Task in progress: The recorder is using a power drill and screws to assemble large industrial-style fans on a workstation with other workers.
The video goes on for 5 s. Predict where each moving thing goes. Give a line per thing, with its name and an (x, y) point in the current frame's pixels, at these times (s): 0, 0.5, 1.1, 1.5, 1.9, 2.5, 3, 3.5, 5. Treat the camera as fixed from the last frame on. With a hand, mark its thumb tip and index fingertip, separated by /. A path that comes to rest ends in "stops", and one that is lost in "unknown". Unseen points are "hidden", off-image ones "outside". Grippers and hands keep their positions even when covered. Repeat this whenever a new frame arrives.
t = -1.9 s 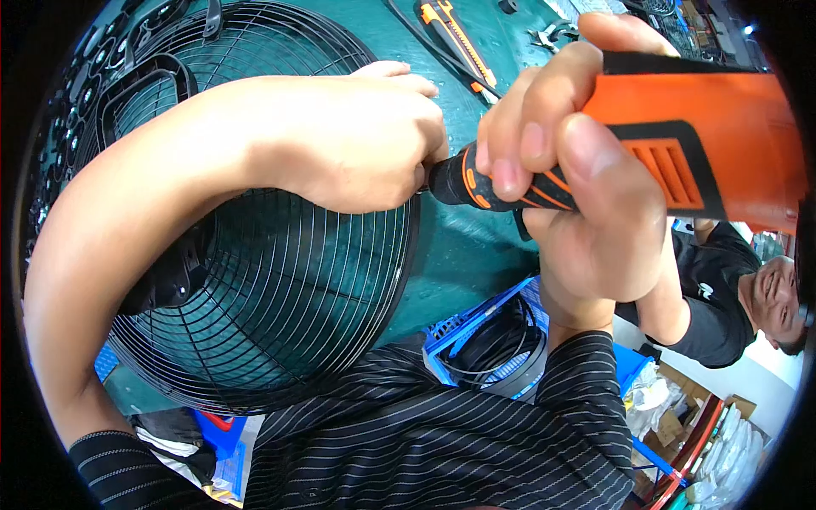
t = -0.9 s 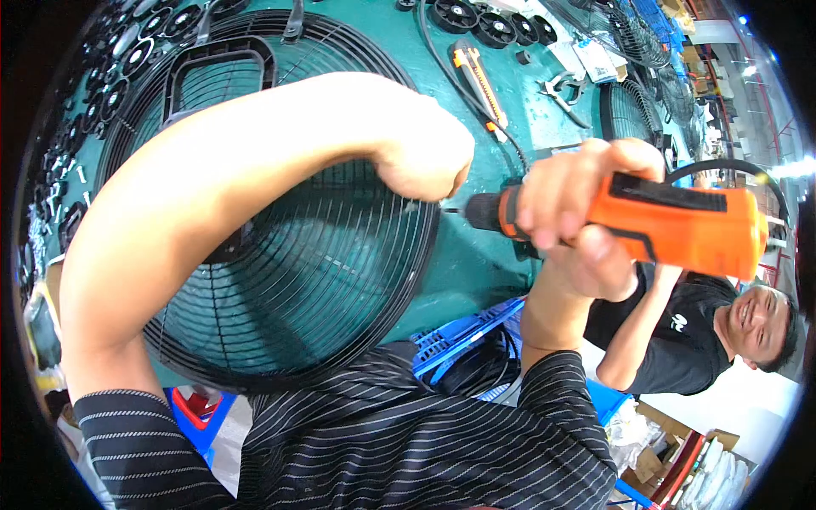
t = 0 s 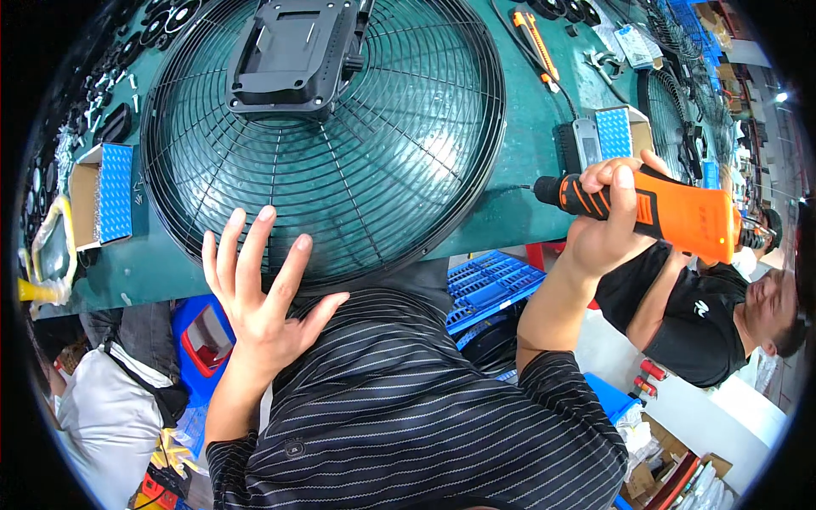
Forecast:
orange and black power drill: (637, 207) (632, 208) (605, 163) (588, 169) (594, 186) (623, 175) (623, 213) (668, 381) (590, 303)
black fan grille with motor housing: (319, 127) (307, 105) (320, 90) stops
left hand: (334, 295)/(304, 241) (331, 289)/(308, 229) (94, 188)/(88, 162) (95, 197)/(102, 178) (88, 195)/(88, 180) (88, 198)/(90, 186) (72, 264)/(75, 257) (364, 330)/(373, 335) (407, 248)/(431, 259)
right hand: (624, 167)/(650, 150) (618, 175)/(637, 155) (571, 156)/(608, 143) (566, 171)/(610, 149) (569, 188)/(626, 171) (602, 179)/(642, 159) (596, 188)/(618, 166) (684, 412)/(722, 344) (653, 357)/(694, 267)

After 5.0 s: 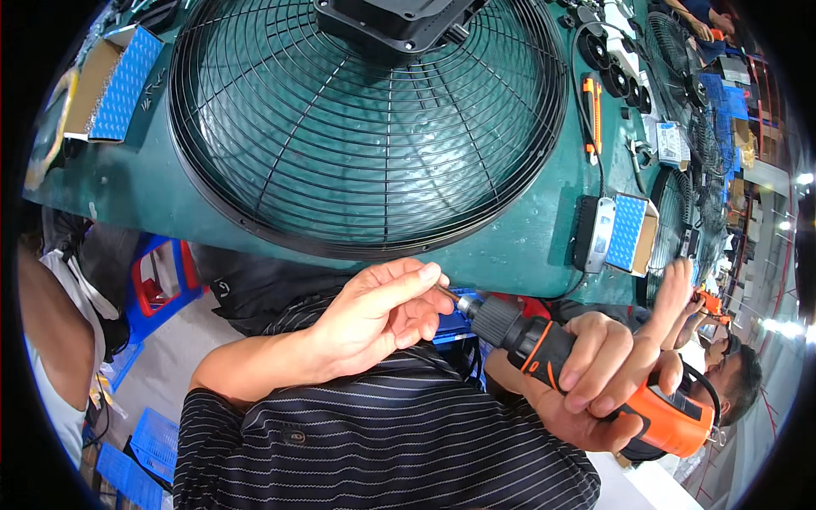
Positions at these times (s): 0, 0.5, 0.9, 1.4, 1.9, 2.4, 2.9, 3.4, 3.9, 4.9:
orange and black power drill: (593, 376) (586, 379) (562, 389) (571, 377) (561, 315) (470, 317) (497, 333) (648, 334) (613, 291) (614, 275)
black fan grille with motor housing: (370, 89) (370, 89) (370, 89) (370, 89) (370, 89) (370, 89) (371, 113) (372, 71) (408, 67) (401, 74)
left hand: (421, 266)/(441, 284) (425, 258)/(441, 277) (431, 259)/(452, 274) (423, 268)/(452, 270) (413, 274)/(449, 258) (359, 277)/(345, 221) (349, 265)/(349, 200) (332, 271)/(345, 195) (365, 247)/(382, 160) (84, 114)/(81, 97)
right hand: (636, 433)/(685, 369) (613, 448)/(675, 386) (545, 474)/(614, 447) (572, 458)/(650, 409) (562, 410)/(645, 313) (458, 394)/(502, 205) (471, 396)/(506, 319) (603, 411)/(636, 380) (586, 285)/(644, 270) (590, 288)/(639, 248)

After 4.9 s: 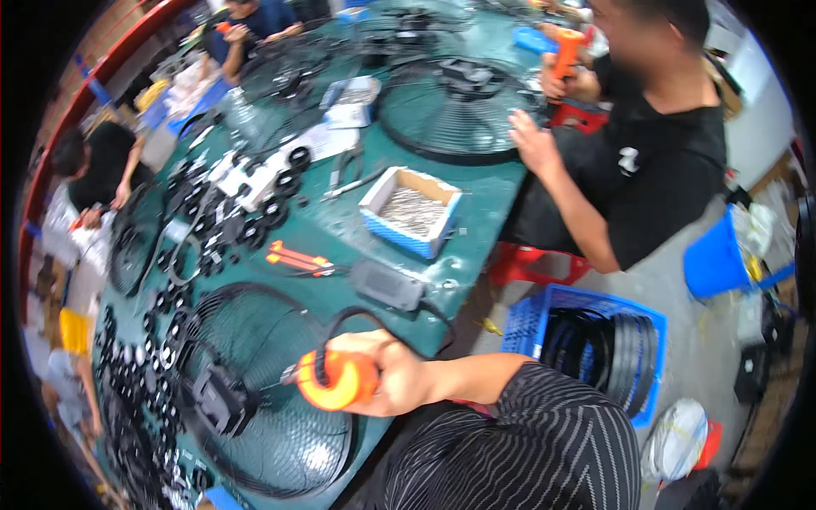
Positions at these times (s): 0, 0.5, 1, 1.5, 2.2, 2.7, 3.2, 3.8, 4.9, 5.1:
orange and black power drill: (338, 380) (391, 320) (385, 317) (374, 335) (326, 484) (337, 490) (303, 496) outside outside (281, 503)
black fan grille with motor housing: (261, 389) (261, 389) (261, 389) (261, 389) (261, 389) (261, 389) (261, 389) (287, 417) (273, 440) (259, 449)
small silver screw: hidden hidden hidden hidden hidden (357, 507) (345, 494) (289, 509) outside (300, 503)
left hand: outside outside outside outside (353, 508)/(351, 506) (359, 509)/(350, 504) (352, 496)/(337, 494) (338, 485)/(313, 496) (335, 492)/(282, 482) (300, 499)/(250, 490)
right hand: (339, 407)/(313, 360) (363, 324)/(356, 290) (355, 323)/(351, 291) (339, 375)/(328, 341) (351, 497)/(308, 455) (324, 509)/(285, 463) outside/(249, 480) outside outside outside

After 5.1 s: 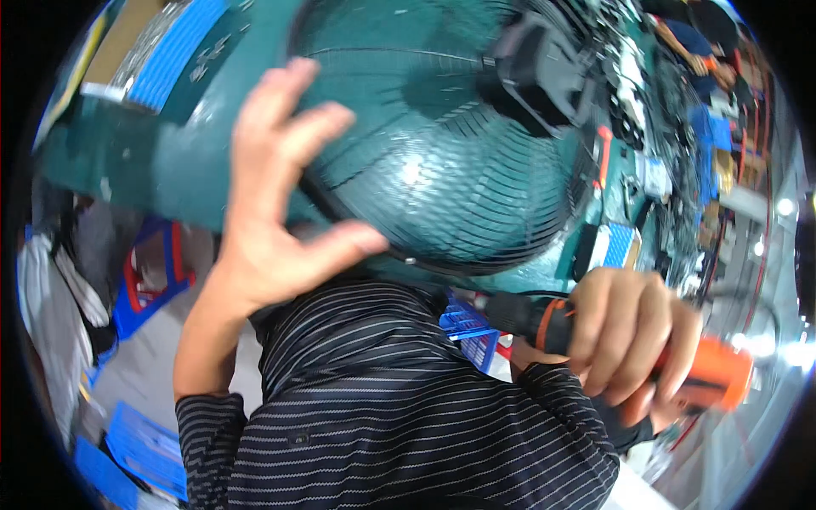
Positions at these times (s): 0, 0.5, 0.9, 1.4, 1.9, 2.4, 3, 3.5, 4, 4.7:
orange and black power drill: (618, 344) (577, 287) (617, 227) (624, 297) (645, 303) (634, 363) (607, 367) (594, 358) (577, 328) (567, 298)
black fan grille with motor housing: (446, 121) (481, 107) stops
small silver screw: hidden hidden hidden hidden hidden (441, 313) (417, 321) (406, 320) (399, 267) hidden
left hand: (378, 233)/(346, 104) (349, 56)/(296, 9) (303, 145)/(242, 62) (153, 59)/(155, 57) (155, 32)/(140, 35) (430, 313)/(410, 302) (414, 326)/(403, 317) (401, 327)/(395, 314) (379, 277)/(368, 265) (362, 251)/(349, 206)
right hand: (656, 409)/(666, 392) (559, 284)/(558, 263) (619, 219)/(610, 200) (608, 287)/(623, 284) (642, 312)/(667, 266) (666, 382)/(701, 336) (647, 403)/(671, 345) (630, 398)/(663, 333) (599, 392)/(654, 317) (436, 302)/(433, 267)

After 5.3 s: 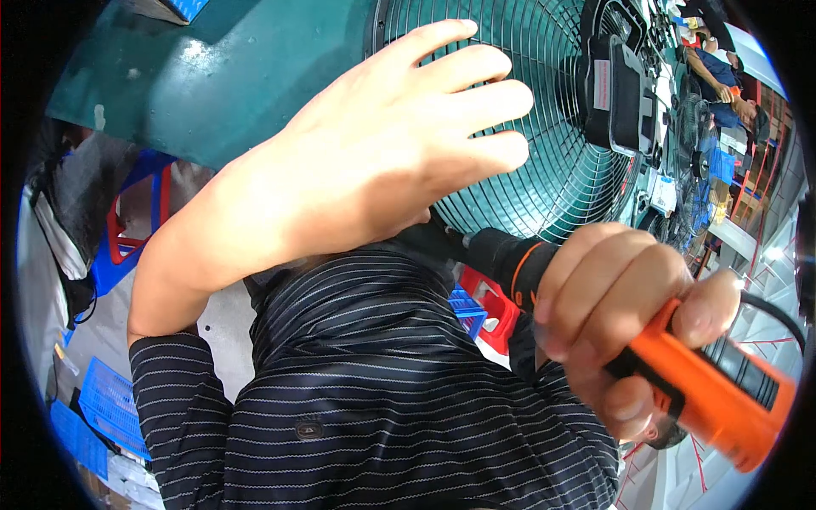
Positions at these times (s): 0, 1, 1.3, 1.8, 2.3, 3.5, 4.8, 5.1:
orange and black power drill: (625, 331) (650, 366) (653, 316) (629, 307) (640, 298) (635, 315) (619, 407) (623, 396)
black fan grille with motor housing: (516, 108) (534, 110) (510, 105) (562, 125) (574, 120) (499, 125) stops
small silver screw: hidden (456, 232) (437, 221) hidden hidden hidden hidden hidden
left hand: (433, 174)/(495, 147) (414, 204)/(502, 132) (468, 9)/outside outside outside outside (431, 299)/(425, 313) (435, 278)/(432, 296)
right hand: (606, 417)/(699, 315) (627, 426)/(640, 420) (681, 325)/(686, 291) (645, 295)/(639, 274) (653, 291)/(647, 266) (638, 305)/(654, 289) (642, 459)/(681, 415) (646, 446)/(681, 397)

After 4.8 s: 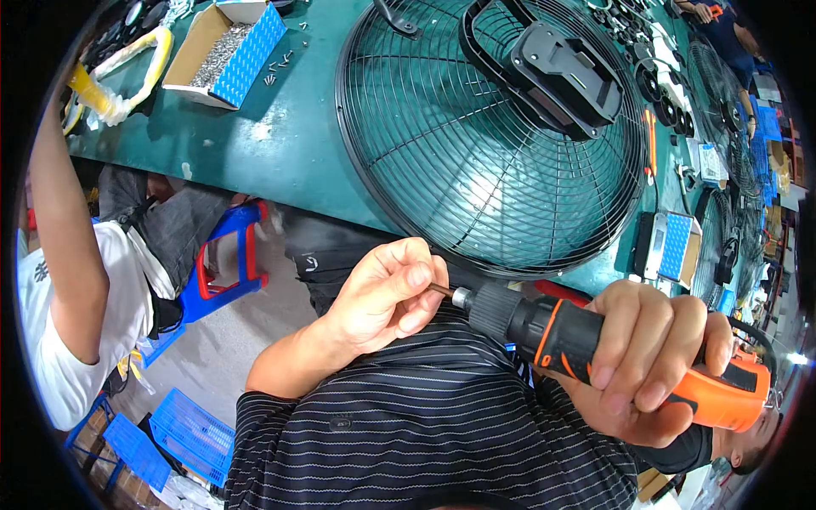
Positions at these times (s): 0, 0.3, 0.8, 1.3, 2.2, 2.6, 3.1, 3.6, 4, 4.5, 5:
orange and black power drill: (618, 357) (621, 341) (588, 327) (522, 297) (481, 347) (496, 319) (687, 293) (660, 216) (692, 255) (681, 290) (663, 290)
black fan grille with motor housing: (491, 134) (491, 134) (491, 134) (491, 134) (491, 134) (491, 134) (498, 128) (496, 116) (505, 103) stops
small silver screw: hidden (435, 279) (447, 282) (461, 268) (478, 269) (432, 248) (434, 247) hidden hidden hidden hidden
left hand: (415, 266)/(419, 284) (429, 257)/(435, 277) (428, 277)/(404, 278) (426, 265)/(389, 268) (431, 261)/(393, 259) (404, 255)/(374, 226) (400, 85)/(362, 35) (433, 181)/(351, 116) (215, 37)/(210, 25) (224, 66)/(220, 66) (218, 65)/(217, 66)
right hand: (668, 437)/(717, 358) (673, 415)/(710, 330) (615, 404)/(672, 329) (502, 407)/(567, 299) (431, 410)/(438, 404) (455, 394)/(448, 393) (701, 286)/(707, 246) (667, 190)/(656, 179) (685, 241)/(693, 222) (649, 263)/(678, 254) (623, 268)/(659, 252)

